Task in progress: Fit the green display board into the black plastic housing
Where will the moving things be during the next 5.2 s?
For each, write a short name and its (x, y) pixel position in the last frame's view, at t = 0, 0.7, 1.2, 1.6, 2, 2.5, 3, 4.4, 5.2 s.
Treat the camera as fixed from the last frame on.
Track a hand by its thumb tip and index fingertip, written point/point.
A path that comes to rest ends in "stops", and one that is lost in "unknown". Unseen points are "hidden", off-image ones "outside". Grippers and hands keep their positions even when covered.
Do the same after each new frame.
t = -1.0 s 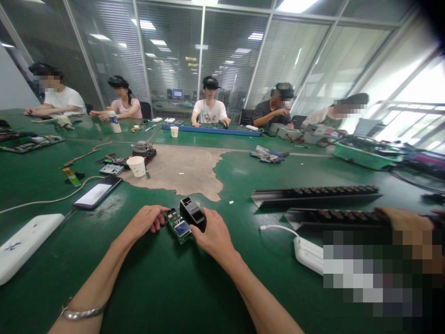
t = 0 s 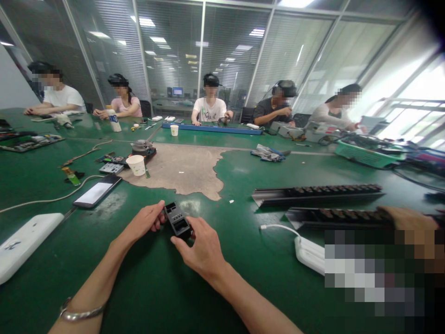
black plastic housing: (177, 221) (179, 226) (185, 212) (196, 210) (196, 210) (182, 215) (179, 223) (194, 206) (193, 206)
left hand: (164, 203)/(165, 220) (172, 219)/(174, 210) (165, 203)/(171, 211) (166, 206)/(172, 210) (167, 207)/(171, 211) (164, 204)/(168, 215) (165, 205)/(169, 215) (166, 205)/(171, 208) (166, 205)/(172, 209)
right hand: (176, 239)/(182, 222) (176, 241)/(182, 231) (185, 226)/(188, 222) (197, 220)/(200, 213) (197, 219)/(201, 214) (181, 232)/(188, 225) (179, 237)/(185, 225) (196, 216)/(197, 212) (195, 218)/(198, 217)

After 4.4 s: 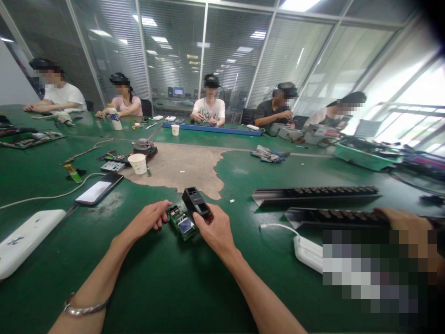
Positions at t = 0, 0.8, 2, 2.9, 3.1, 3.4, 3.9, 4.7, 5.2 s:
black plastic housing: (197, 204) (195, 204) (185, 221) (184, 221) (184, 215) (197, 203) (198, 210) (182, 219) (180, 221)
left hand: (169, 202)/(173, 206) (169, 203)/(174, 207) (172, 207)/(175, 207) (170, 205)/(175, 204) (167, 202)/(172, 209) (168, 203)/(175, 205) (174, 223)/(176, 209) (172, 223)/(176, 207) (170, 223)/(176, 206)
right hand: (198, 214)/(200, 210) (198, 216)/(200, 215) (182, 237)/(192, 222) (184, 233)/(188, 227) (187, 228)/(190, 222) (201, 212)/(201, 206) (203, 223)/(206, 210) (186, 234)/(190, 221) (180, 236)/(186, 221)

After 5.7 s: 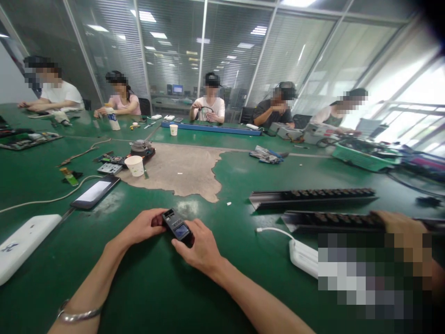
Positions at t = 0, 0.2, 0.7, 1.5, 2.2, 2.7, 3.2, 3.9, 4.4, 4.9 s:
black plastic housing: (177, 227) (179, 223) (193, 213) (181, 218) (178, 228) (178, 228) (189, 211) (191, 214) (178, 221) (178, 228)
left hand: (166, 228)/(171, 214) (166, 228)/(166, 224) (165, 227)/(171, 213) (166, 226)/(170, 214) (162, 228)/(170, 211) (161, 228)/(171, 211) (163, 228)/(171, 213) (162, 227)/(171, 212) (164, 227)/(163, 224) (162, 227)/(169, 205)
right hand: (176, 241)/(181, 231) (180, 236)/(183, 227) (194, 223)/(196, 215) (184, 233)/(189, 228) (178, 247)/(185, 229) (179, 242)/(184, 235) (192, 224)/(193, 215) (196, 225)/(198, 219) (183, 238)/(187, 227) (181, 244)/(184, 230)

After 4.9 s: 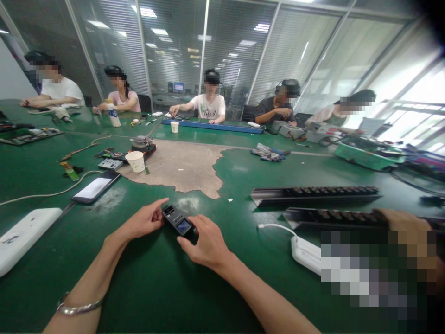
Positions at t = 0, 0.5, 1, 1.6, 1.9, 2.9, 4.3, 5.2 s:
black plastic housing: (179, 223) (179, 224) (194, 205) (192, 211) (186, 209) (177, 222) (194, 210) (176, 220)
left hand: (163, 221)/(170, 200) (162, 223)/(171, 201) (162, 223)/(171, 202) (162, 224)/(172, 203) (162, 223)/(172, 205) (162, 223)/(172, 206) (162, 221)/(173, 209) (160, 223)/(172, 205)
right hand: (183, 238)/(186, 224) (180, 239)/(185, 224) (196, 216)/(197, 204) (197, 224)/(198, 211) (191, 222)/(193, 210) (180, 240)/(185, 220) (196, 222)/(200, 212) (180, 237)/(182, 220)

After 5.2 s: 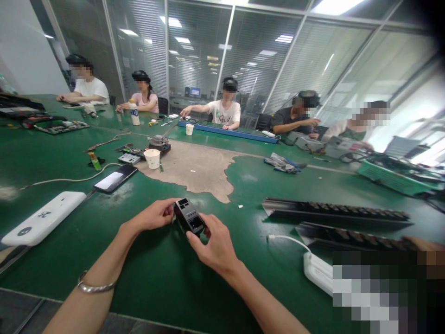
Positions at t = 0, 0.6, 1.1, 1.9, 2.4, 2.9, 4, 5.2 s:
black plastic housing: (189, 217) (190, 216) (189, 222) (187, 218) (183, 211) (183, 208) (201, 195) (185, 202)
green display board: hidden hidden (191, 225) (188, 220) (185, 213) (185, 209) (183, 208) hidden
left hand: (173, 218)/(184, 203) (169, 198)/(174, 188) (171, 193)/(173, 193) (178, 197)/(180, 199) (174, 195)/(176, 197) (168, 191)/(170, 192) (172, 190)/(176, 194) (168, 186)/(173, 191)
right hand: (192, 233)/(195, 217) (193, 233)/(197, 215) (188, 238)/(195, 216) (184, 235)/(190, 216) (180, 225)/(188, 212) (186, 221)/(196, 203) (207, 205)/(209, 196) (190, 216)/(194, 201)

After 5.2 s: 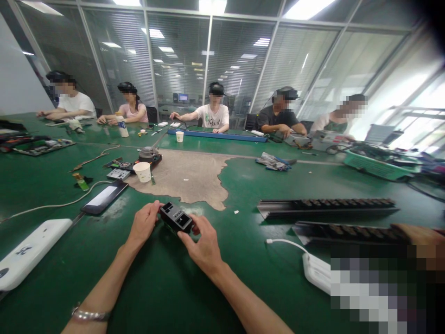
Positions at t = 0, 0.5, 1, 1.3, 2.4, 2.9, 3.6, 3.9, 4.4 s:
left hand: (159, 203)/(165, 207) (164, 207)/(167, 212) (156, 202)/(160, 205) (157, 203)/(162, 208) (162, 206)/(166, 216) (160, 205)/(166, 207) (169, 212)/(169, 217) (165, 209)/(167, 214) (165, 207)/(168, 213)

